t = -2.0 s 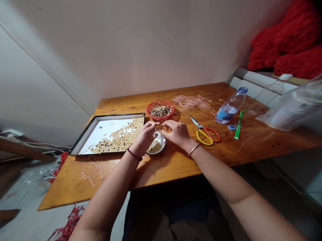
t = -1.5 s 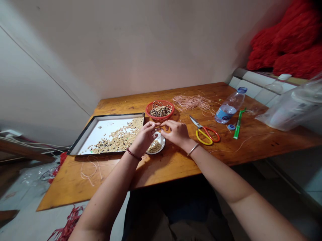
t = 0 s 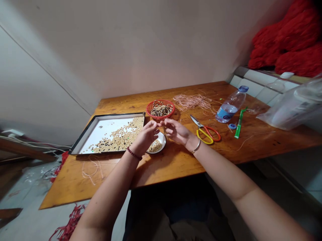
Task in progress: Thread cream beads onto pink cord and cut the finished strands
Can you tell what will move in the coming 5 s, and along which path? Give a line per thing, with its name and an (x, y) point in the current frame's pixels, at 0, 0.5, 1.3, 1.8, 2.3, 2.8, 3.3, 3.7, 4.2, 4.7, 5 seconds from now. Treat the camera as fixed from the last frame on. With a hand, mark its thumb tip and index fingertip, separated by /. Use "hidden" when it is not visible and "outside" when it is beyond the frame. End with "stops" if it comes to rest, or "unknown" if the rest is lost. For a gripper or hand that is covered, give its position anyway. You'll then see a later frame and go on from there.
left hand: (158, 125)/(156, 126) (157, 126)/(154, 126) (156, 126)/(153, 127) (156, 125)/(154, 126) (157, 126)/(154, 129) (158, 125)/(158, 127) (166, 132)/(161, 125) (161, 127)/(161, 128) (159, 125)/(159, 127) (160, 127)/(160, 125) (161, 129)/(161, 126)
right hand: (166, 120)/(165, 123) (166, 120)/(166, 123) (165, 122)/(166, 126) (166, 120)/(164, 123) (167, 122)/(167, 126) (163, 119)/(165, 124) (162, 123)/(165, 128) (165, 119)/(166, 121) (165, 121)/(167, 119) (159, 126)/(159, 129) (159, 127)/(161, 130)

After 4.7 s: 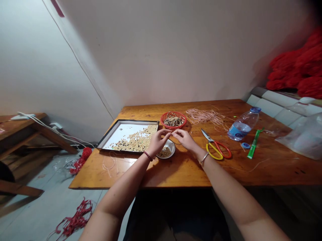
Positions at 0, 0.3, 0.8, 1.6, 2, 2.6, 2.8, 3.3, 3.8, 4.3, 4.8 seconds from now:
right hand: (172, 133)/(172, 136) (171, 134)/(173, 138) (173, 134)/(171, 135) (173, 134)/(175, 134) (174, 134)/(175, 132) (173, 135)/(173, 137) (175, 132)/(175, 134) (178, 129)/(178, 131) (176, 131)/(175, 133) (173, 133)/(173, 130) (172, 134)/(172, 134)

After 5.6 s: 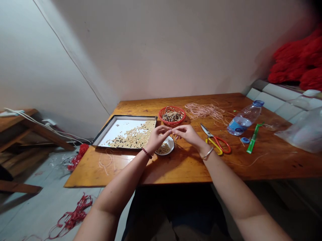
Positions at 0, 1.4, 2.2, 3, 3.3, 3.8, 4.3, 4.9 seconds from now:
right hand: (172, 131)/(170, 132) (172, 130)/(171, 132) (175, 126)/(173, 126) (170, 132)/(172, 130) stops

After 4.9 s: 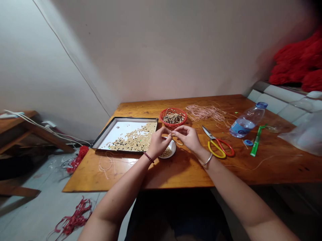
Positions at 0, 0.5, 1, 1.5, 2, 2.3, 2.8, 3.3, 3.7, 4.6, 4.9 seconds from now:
cream bead strand on pink cord: (176, 139) (175, 139) (174, 139) (174, 137) (176, 137) (178, 137) (177, 136) (174, 142) (174, 144) (172, 147) (172, 138)
right hand: (172, 132)/(174, 131) (172, 132)/(174, 131) (172, 131)/(172, 132) (174, 128)/(175, 130) (176, 126)/(177, 129) (177, 125)/(179, 127) (178, 126)/(179, 129) (176, 129)/(175, 131) (175, 129)/(176, 133) (172, 131)/(173, 138) (174, 130)/(175, 137)

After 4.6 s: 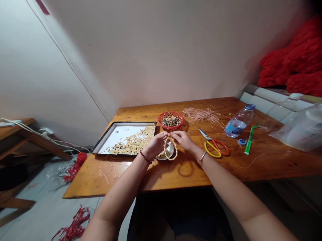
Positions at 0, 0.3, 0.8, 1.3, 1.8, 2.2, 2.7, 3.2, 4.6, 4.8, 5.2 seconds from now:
cream bead strand on pink cord: (171, 149) (170, 140) (170, 143) (171, 145) (172, 135) (172, 135) (171, 134) (172, 119) stops
left hand: (168, 135)/(168, 135) (167, 134)/(167, 134) (167, 134)/(166, 135) (167, 134)/(167, 135) (172, 137)/(170, 128) (172, 137)/(168, 130) (170, 134)/(163, 130) (163, 131)/(160, 128) (170, 138)/(170, 131) stops
right hand: (170, 133)/(171, 140) (172, 133)/(173, 139) (171, 133)/(172, 136) (172, 132)/(172, 134) (175, 128)/(174, 131) (176, 126)/(177, 132) (174, 130)/(177, 132) (173, 110)/(173, 111) (187, 121)/(187, 121) (189, 125)/(189, 124) (190, 122)/(190, 121)

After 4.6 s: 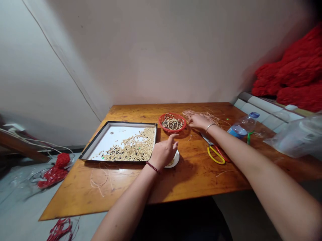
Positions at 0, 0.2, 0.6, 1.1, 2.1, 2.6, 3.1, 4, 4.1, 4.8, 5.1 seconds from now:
left hand: (177, 144)/(177, 136) (178, 144)/(178, 137) (178, 144)/(178, 136) (186, 151)/(189, 144) (208, 198)/(212, 187) (205, 196)/(210, 190) (207, 198)/(210, 190) (162, 202)/(165, 186) (157, 204)/(160, 187) (158, 208)/(158, 188) (159, 210)/(157, 188)
right hand: (190, 125)/(189, 124) (192, 128)/(191, 127) (194, 126)/(193, 125) (224, 193)/(226, 171) (216, 197)/(209, 176) (232, 191)/(229, 171) (276, 171)/(268, 160) (236, 190)/(236, 169) (237, 187)/(235, 167) (241, 175)/(237, 161) (242, 172)/(245, 155)

